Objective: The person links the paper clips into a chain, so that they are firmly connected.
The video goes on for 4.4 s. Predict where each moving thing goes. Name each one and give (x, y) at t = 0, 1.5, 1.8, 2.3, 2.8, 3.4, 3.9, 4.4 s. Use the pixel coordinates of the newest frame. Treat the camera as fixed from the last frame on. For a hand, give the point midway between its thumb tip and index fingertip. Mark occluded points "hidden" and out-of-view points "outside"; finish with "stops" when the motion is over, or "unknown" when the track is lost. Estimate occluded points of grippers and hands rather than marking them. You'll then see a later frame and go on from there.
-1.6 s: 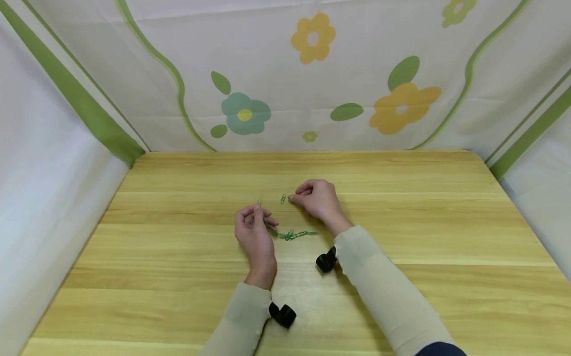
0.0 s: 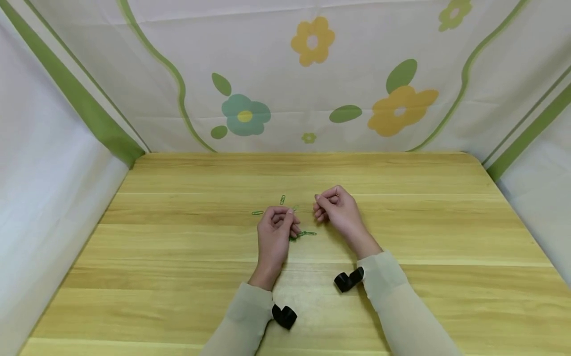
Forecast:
green paper clip: (316, 197) (315, 203) (311, 203) (305, 203) stops
right hand: (319, 197) (316, 202) (313, 203) (308, 205) (306, 206) stops

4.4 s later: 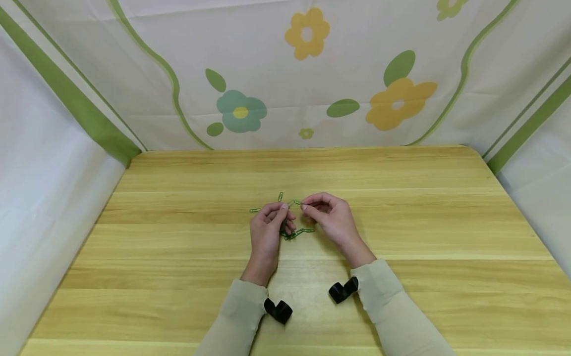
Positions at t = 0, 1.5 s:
green paper clip chain: (290, 234) (265, 230)
left hand: (288, 205) (232, 191)

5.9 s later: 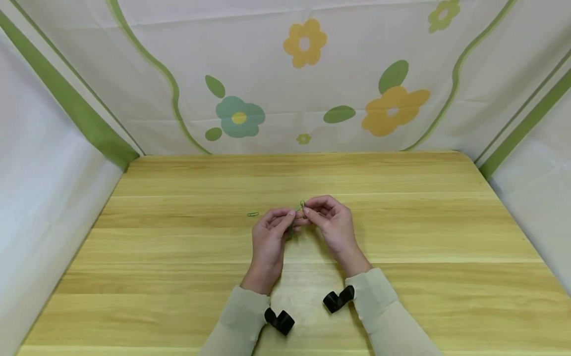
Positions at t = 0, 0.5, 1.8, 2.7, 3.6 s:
green paper clip chain: (291, 229) (291, 231) (285, 233) (290, 234) (168, 220)
left hand: (294, 212) (294, 213) (290, 211) (294, 211) (131, 177)
right hand: (305, 208) (305, 208) (308, 206) (308, 208) (255, 214)

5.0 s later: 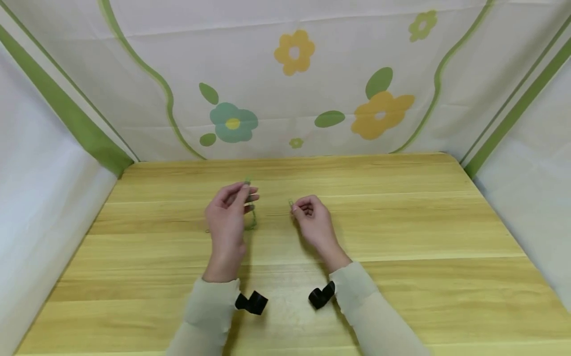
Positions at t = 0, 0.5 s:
green paper clip chain: (252, 217) (321, 214)
green paper clip: (291, 205) (341, 187)
left hand: (247, 184) (308, 175)
right hand: (294, 207) (343, 189)

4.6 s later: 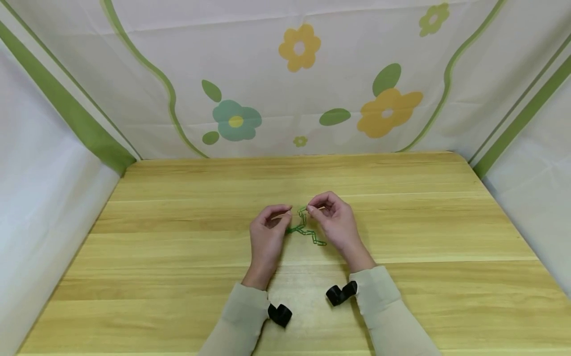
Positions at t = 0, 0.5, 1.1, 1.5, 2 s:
green paper clip chain: (302, 228) (306, 230) (287, 229) (264, 223) (263, 224)
left hand: (292, 210) (301, 216) (259, 200) (220, 198) (210, 198)
right hand: (309, 207) (305, 212) (315, 211) (309, 232) (313, 240)

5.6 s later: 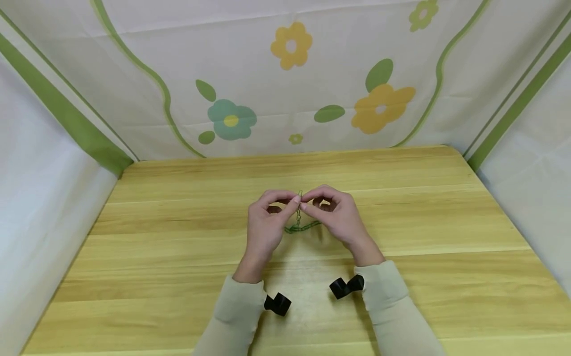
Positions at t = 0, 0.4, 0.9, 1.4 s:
green paper clip chain: (299, 213) (300, 212) (318, 206) (335, 207)
left hand: (300, 198) (301, 199) (292, 210) (297, 236)
right hand: (301, 204) (303, 202) (330, 187) (339, 184)

